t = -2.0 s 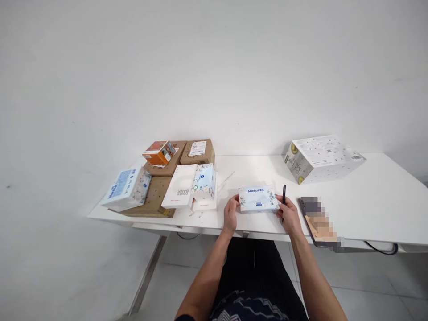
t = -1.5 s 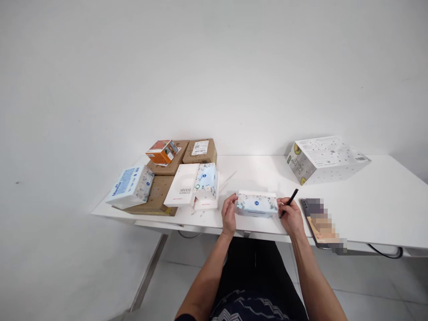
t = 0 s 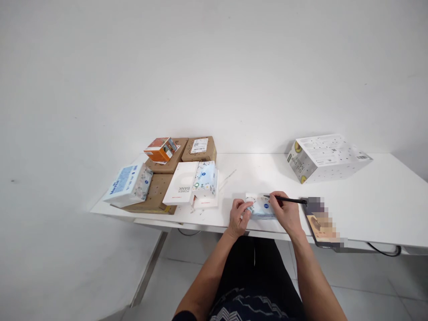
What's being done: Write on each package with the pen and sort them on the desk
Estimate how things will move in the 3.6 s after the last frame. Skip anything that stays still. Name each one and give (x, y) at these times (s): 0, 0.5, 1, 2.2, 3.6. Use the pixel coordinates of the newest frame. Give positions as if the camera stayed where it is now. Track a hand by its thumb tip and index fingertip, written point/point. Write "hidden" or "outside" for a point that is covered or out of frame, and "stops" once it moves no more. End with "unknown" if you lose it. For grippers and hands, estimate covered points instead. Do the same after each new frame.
smartphone: (322, 222) (322, 222) (322, 222) (297, 226) hidden
right hand: (270, 196)/(269, 198) (270, 196)/(269, 198) (286, 199)/(290, 204) (309, 212)/(285, 202) unknown

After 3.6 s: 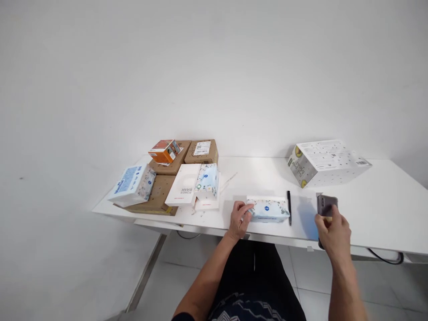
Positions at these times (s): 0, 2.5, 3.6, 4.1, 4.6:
blue and white tissue pack: (267, 210) (361, 149) stops
small orange box: (165, 152) (170, 151) (265, 206) (261, 207) (261, 209)
left hand: (249, 214)/(253, 205) (177, 148)/(166, 143) (259, 212)/(253, 203) (265, 225)/(255, 203) (253, 214)/(250, 210)

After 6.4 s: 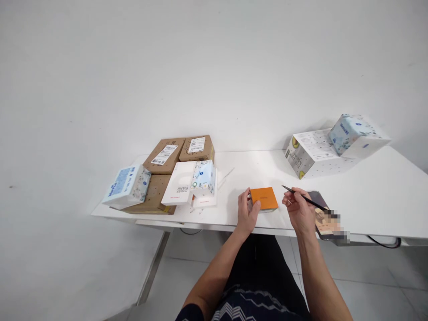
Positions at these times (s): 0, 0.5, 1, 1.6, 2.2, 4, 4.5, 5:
black pen: (306, 200) (282, 189) (276, 187) (276, 185) (290, 185) (275, 200) stops
smartphone: (325, 216) (325, 216) (325, 216) (325, 216) (325, 216) (255, 232) (259, 226) (279, 223)
left hand: (257, 202)/(250, 189) (255, 202)/(249, 189) (256, 204)/(250, 189) (256, 204)/(250, 190) (255, 204)/(249, 189) (243, 229)/(242, 215) unknown
right hand: (295, 193)/(294, 190) (265, 185)/(264, 190) (262, 185)/(262, 191) (262, 185)/(263, 190) (281, 189)/(283, 196) (263, 213)/(244, 214) (268, 210)/(250, 208) (293, 209)/(272, 204)

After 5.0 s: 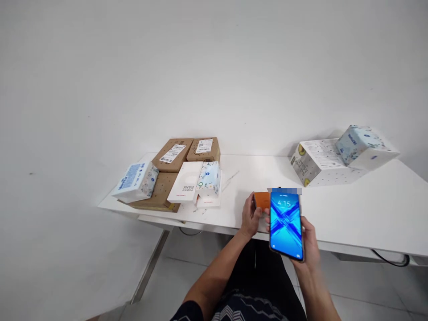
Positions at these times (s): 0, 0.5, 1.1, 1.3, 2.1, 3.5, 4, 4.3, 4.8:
black pen: (283, 202) (283, 202) (283, 202) (283, 202) (283, 202) (284, 198) (292, 195) (299, 201) (296, 204)
smartphone: (286, 224) (318, 217) (322, 224) stops
small orange box: (268, 203) (267, 204) (269, 212) (299, 173) (333, 147) stops
blue and white tissue pack: (209, 179) (209, 179) (209, 179) (209, 179) (208, 177) (268, 204) (268, 210) (267, 208) (264, 207)
right hand: (298, 214)/(276, 208) (309, 217)/(320, 211) (277, 220)/(267, 198) (303, 187)/(304, 163) (296, 185)/(302, 172) (283, 203)/(283, 203) (290, 204)/(292, 197) (293, 208)/(297, 206) (288, 210)/(287, 205)

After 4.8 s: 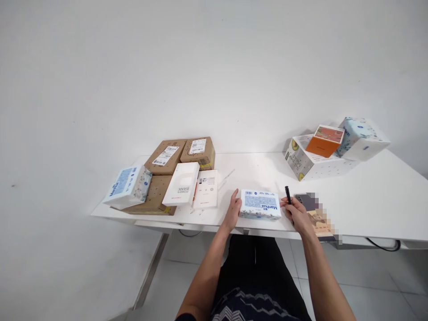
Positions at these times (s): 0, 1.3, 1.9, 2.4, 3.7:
black pen: (290, 201) (309, 203) (286, 195) (278, 196) (279, 197)
left hand: (240, 199)/(237, 190) (261, 215)/(250, 201) (264, 216)/(255, 205) stops
right hand: (284, 205)/(283, 200) (310, 194)/(295, 198) (270, 192)/(269, 196) (265, 193)/(264, 198) (276, 202)/(281, 204)

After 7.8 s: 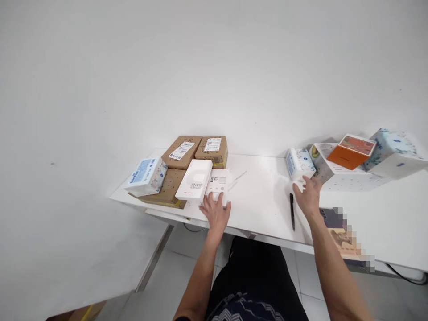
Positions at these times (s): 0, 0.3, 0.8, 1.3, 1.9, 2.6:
black pen: (292, 211) (297, 206) (308, 213) (303, 208) (303, 205) (311, 212)
flat white power bank box: (217, 186) (242, 194) (271, 207) (265, 206) (264, 209) (271, 210)
left hand: (227, 202)/(222, 194) (248, 213)/(243, 201) (248, 202)/(253, 205) (249, 218)/(240, 201) (240, 202)/(238, 193) (254, 222)/(248, 199)

